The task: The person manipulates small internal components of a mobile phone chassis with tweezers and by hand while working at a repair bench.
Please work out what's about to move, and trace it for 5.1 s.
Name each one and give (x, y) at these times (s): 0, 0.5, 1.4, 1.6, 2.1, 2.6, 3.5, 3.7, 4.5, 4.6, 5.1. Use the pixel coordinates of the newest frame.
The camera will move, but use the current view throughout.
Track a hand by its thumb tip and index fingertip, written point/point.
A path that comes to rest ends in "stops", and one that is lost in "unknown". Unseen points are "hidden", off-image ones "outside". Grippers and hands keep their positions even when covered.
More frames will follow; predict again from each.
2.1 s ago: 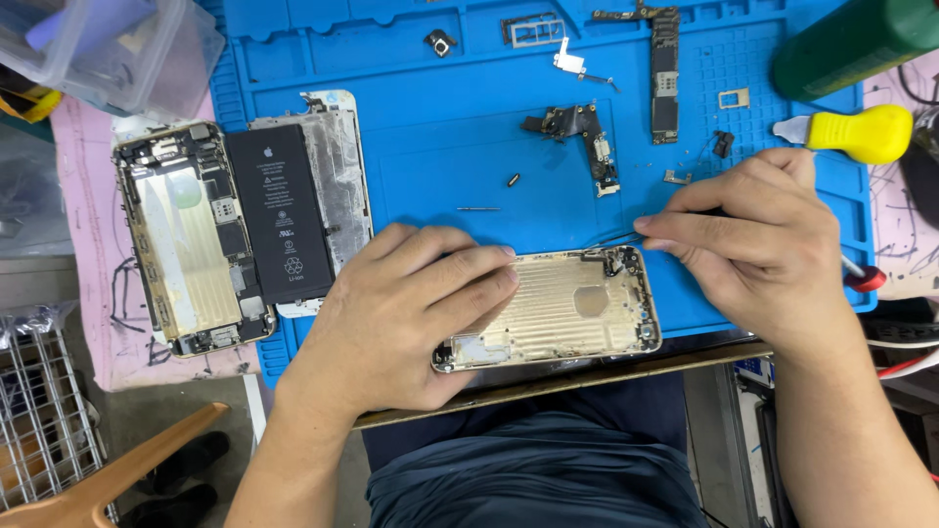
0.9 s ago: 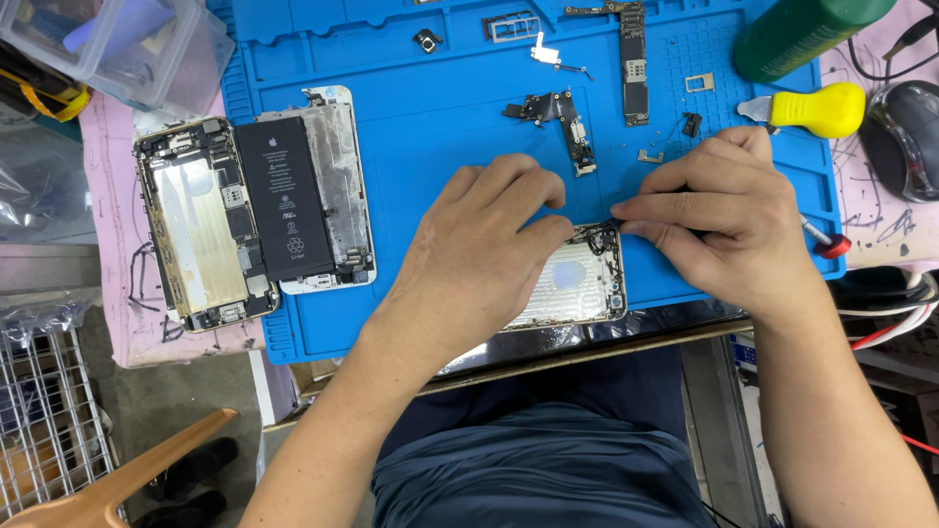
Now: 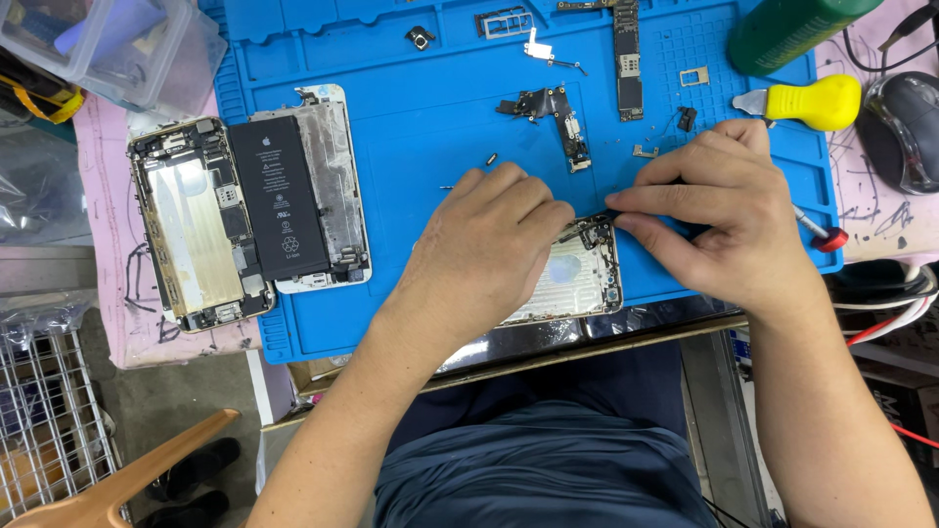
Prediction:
black tweezers: (643, 207) (640, 200) (640, 198) (642, 196) (641, 195) (642, 193) stops
left hand: (549, 235)/(562, 220) (555, 232)/(561, 217) (555, 231)/(555, 222) (552, 237)/(540, 237) (547, 230)/(543, 233) (549, 229)/(541, 223) (527, 355)/(527, 220) (508, 349)/(526, 236) (503, 343)/(531, 254) stops
right hand: (623, 224)/(619, 203) (618, 221)/(614, 198) (631, 216)/(622, 198) (633, 216)/(625, 195) (630, 212)/(622, 194) (630, 215)/(622, 194) (630, 209)/(626, 189) (628, 209)/(625, 189) (632, 205)/(615, 188) (632, 202)/(614, 186) (638, 202)/(623, 182)

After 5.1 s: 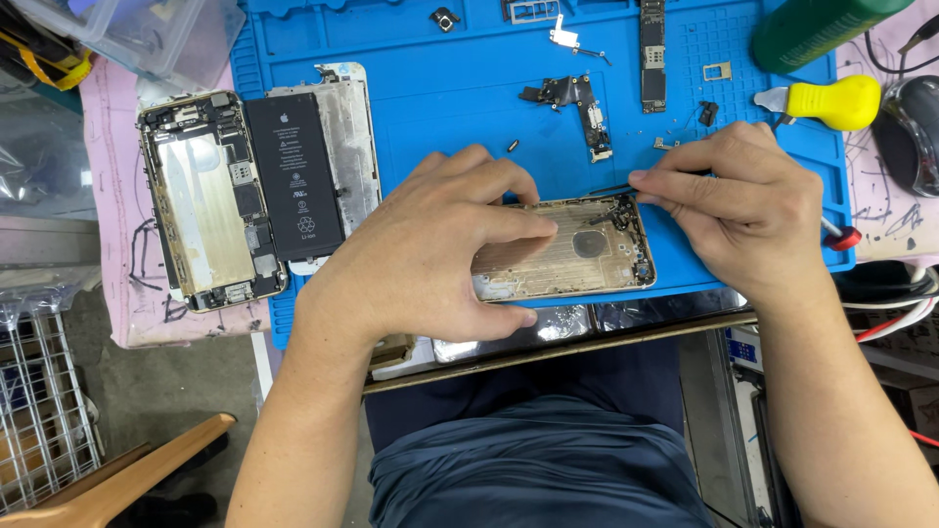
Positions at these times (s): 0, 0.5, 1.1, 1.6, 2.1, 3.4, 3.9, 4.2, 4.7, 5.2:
black tweezers: (660, 180) (683, 193) (676, 189) (670, 182) (673, 183) (668, 183) (664, 189) stops
left hand: (518, 324)/(547, 242) (516, 325)/(544, 237) (519, 326)/(544, 239) (520, 328)/(544, 239) (520, 327)/(544, 237) (515, 328)/(573, 224) (520, 334)/(554, 242) (521, 336)/(554, 243) (521, 326)/(569, 228) (538, 341)/(570, 225)
right hand: (655, 196)/(642, 175) (668, 207)/(670, 190) (654, 202)/(655, 185) (651, 200)/(651, 182) (658, 194)/(659, 176) (653, 198)/(658, 176) (647, 206)/(647, 187) stops

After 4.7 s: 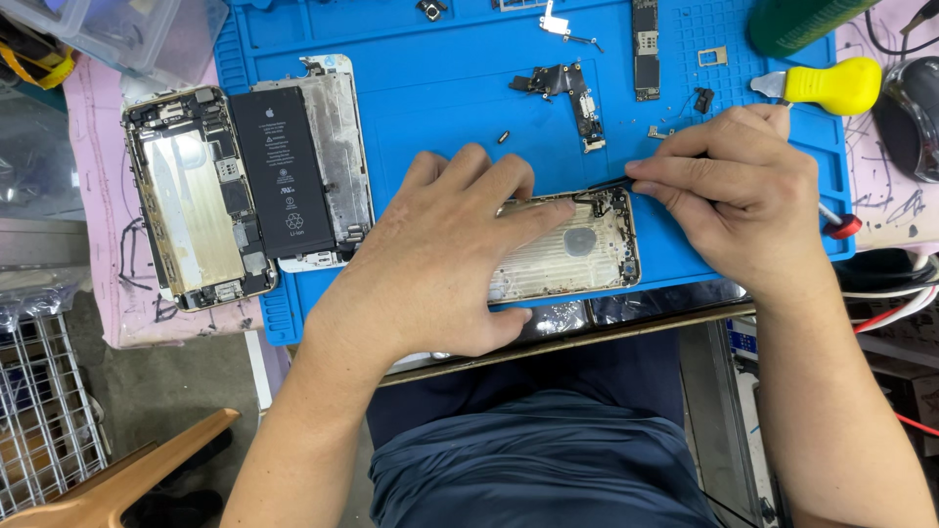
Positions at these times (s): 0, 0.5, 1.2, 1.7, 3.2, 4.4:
black tweezers: (654, 173) (655, 173) (665, 177) (656, 264) (644, 260) (650, 255)
left hand: (515, 317)/(562, 215) (532, 331)/(563, 212) (570, 192)/(551, 198) (569, 198)/(551, 198) (573, 192)/(562, 193) (578, 179)/(573, 174)
right hand: (638, 187)/(637, 169) (640, 187)/(637, 173) (647, 192)/(647, 175) (593, 285)/(591, 217) (599, 255)/(592, 214) (605, 248)/(600, 209)

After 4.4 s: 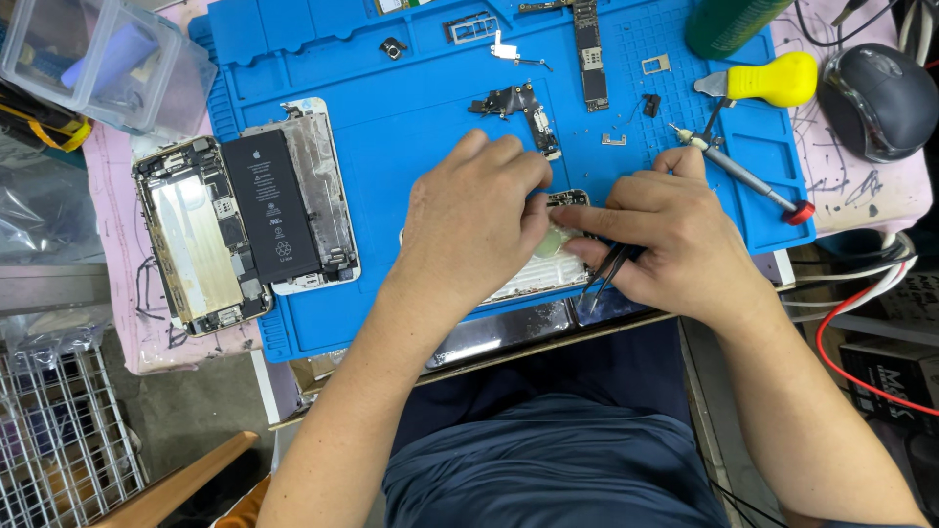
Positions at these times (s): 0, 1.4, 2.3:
black tweezers: (615, 260) (652, 231) (566, 260)
left hand: (538, 195)/(535, 191) (538, 199)/(537, 192) (525, 317)/(522, 277)
right hand: (573, 256)/(564, 221) (597, 203)/(597, 176) (564, 259)/(525, 203)

